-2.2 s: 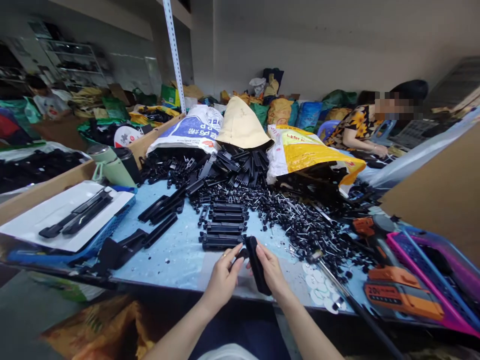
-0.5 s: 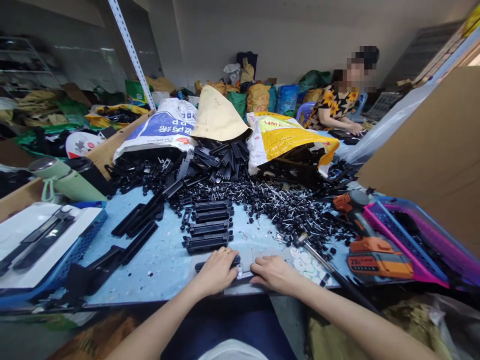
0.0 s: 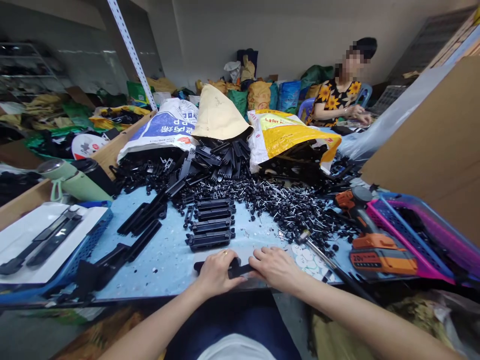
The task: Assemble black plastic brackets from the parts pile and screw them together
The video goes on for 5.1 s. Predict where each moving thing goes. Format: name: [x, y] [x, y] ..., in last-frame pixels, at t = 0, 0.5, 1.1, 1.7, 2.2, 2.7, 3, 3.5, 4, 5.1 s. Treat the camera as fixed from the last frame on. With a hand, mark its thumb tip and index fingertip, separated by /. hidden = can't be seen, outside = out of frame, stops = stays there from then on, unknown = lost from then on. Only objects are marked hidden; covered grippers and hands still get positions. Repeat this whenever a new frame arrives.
black plastic channel bracket: [217, 266] [232, 263] [229, 263] [228, 263] [228, 263] [230, 264] [230, 264] [222, 261] stops
black plastic forked arm: [251, 268] [265, 268] [265, 268] [261, 270] [259, 272] [266, 270] [262, 273] [247, 283] stops
left hand: [246, 281]/[239, 262] [253, 218]/[256, 218] [208, 256]/[206, 260] [208, 264]/[215, 256] [207, 261]/[214, 252] [253, 280]/[248, 258] [249, 277]/[247, 261] [220, 279]/[221, 283] [216, 274]/[217, 279] [214, 276]/[211, 284]
right hand: [251, 274]/[255, 267] [261, 213]/[260, 212] [250, 248]/[253, 246] [249, 260]/[249, 260] [247, 258]/[248, 260] [256, 274]/[249, 254] [256, 275]/[245, 257] [212, 280]/[202, 264] [203, 265]/[193, 257] [205, 265]/[196, 254]

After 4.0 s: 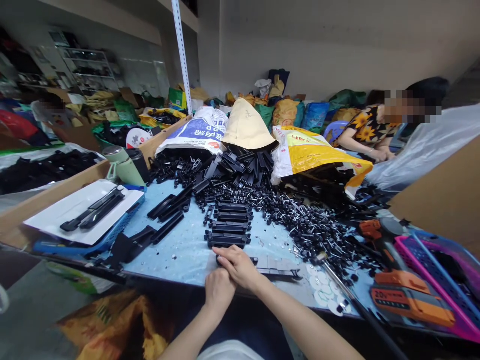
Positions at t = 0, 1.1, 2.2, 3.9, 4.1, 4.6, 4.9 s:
orange cordless drill: [391, 264] [391, 264] [391, 264] [376, 230] [299, 204] [238, 192] [238, 195]
black plastic channel bracket: [237, 261] [238, 263] [238, 259] [219, 264] stops
black plastic forked arm: [279, 273] [279, 273] [269, 276] hidden hidden hidden hidden
left hand: [229, 272]/[228, 277] [226, 273]/[222, 281] [242, 272]/[244, 257] unknown
right hand: [221, 260]/[213, 250] [223, 260]/[215, 248] [262, 275]/[271, 265] [342, 219]/[340, 218] [283, 204]/[279, 200] [231, 199]/[233, 199] [230, 205]/[232, 204]

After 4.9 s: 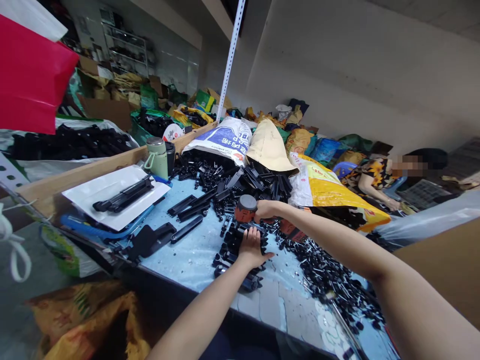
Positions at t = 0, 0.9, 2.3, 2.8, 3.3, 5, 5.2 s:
orange cordless drill: [269, 215] [266, 237] hidden hidden [303, 242] [346, 309] [399, 316]
left hand: [274, 253]/[257, 231] [271, 271]/[258, 246] [259, 244]/[254, 227] [259, 245]/[254, 228] [261, 274]/[258, 244] [256, 287]/[254, 251] [255, 285]/[253, 250]
right hand: [256, 222]/[257, 221] [255, 244]/[254, 243] unknown

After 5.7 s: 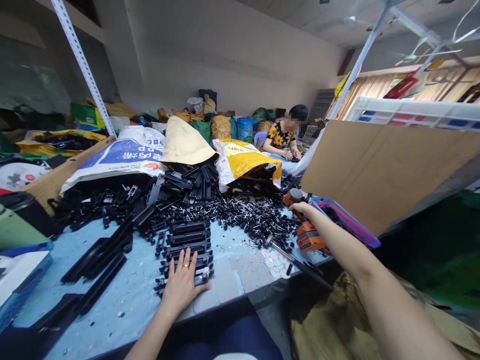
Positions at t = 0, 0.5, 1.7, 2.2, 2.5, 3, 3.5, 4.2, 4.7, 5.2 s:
orange cordless drill: [293, 228] [303, 223] stops
batch of assembled black brackets: [187, 256] [187, 256] [176, 326] outside outside hidden hidden hidden hidden hidden
black plastic channel bracket: hidden hidden hidden hidden hidden hidden [197, 271] [206, 260] [203, 261] [205, 271]
short black plastic link: hidden hidden hidden hidden hidden hidden [156, 245] [177, 251] [188, 249] hidden
left hand: [207, 283]/[196, 253] [177, 286]/[173, 279] [165, 343]/[170, 332] outside unknown

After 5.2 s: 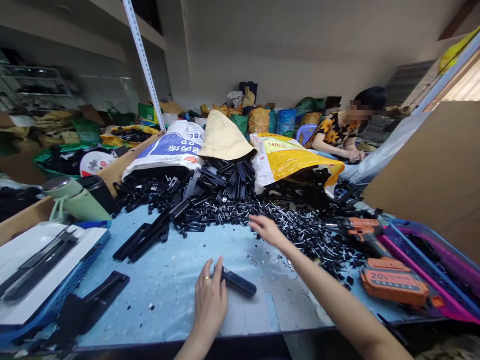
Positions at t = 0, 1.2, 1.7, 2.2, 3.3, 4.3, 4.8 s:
black plastic channel bracket: [234, 281] [228, 286] [226, 291] [235, 278] hidden [237, 281] [237, 281]
black plastic forked arm: hidden [264, 304] [264, 296] [269, 287] stops
left hand: [222, 276]/[225, 256] [244, 290]/[250, 274] [256, 306]/[249, 282] [240, 227]/[238, 223] unknown
right hand: [252, 223]/[249, 217] [266, 309]/[270, 298] [262, 302]/[267, 294] [267, 293]/[272, 286] [264, 247]/[260, 242] [258, 272]/[261, 275] [258, 281]/[253, 278]

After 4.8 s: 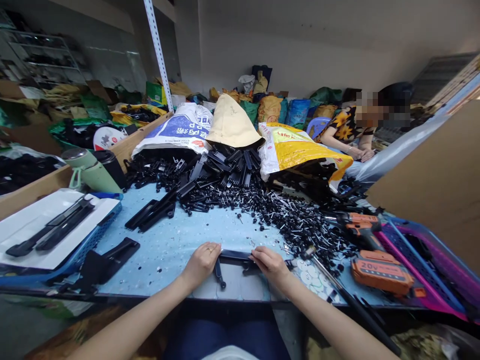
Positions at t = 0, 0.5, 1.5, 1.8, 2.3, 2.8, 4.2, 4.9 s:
black plastic channel bracket: [235, 258] [236, 260] [235, 266] [243, 305] [219, 220] [219, 215] stops
black plastic forked arm: [268, 267] [268, 266] [259, 271] [252, 303] hidden hidden hidden hidden
black plastic channel bracket: hidden hidden hidden hidden hidden [250, 213] [249, 257] [243, 264]
left hand: [219, 254]/[225, 248] [250, 272]/[250, 256] [237, 258]/[233, 261] [226, 299]/[245, 305] [231, 217]/[223, 207] [166, 177]/[161, 174] [236, 251]/[238, 238] [235, 262]/[250, 251]
right hand: [255, 259]/[250, 256] [259, 271]/[253, 254] [259, 271]/[268, 265] [261, 290]/[243, 287] [237, 179]/[243, 171] [242, 206]/[245, 207] [243, 254]/[238, 236] [279, 204]/[280, 198]

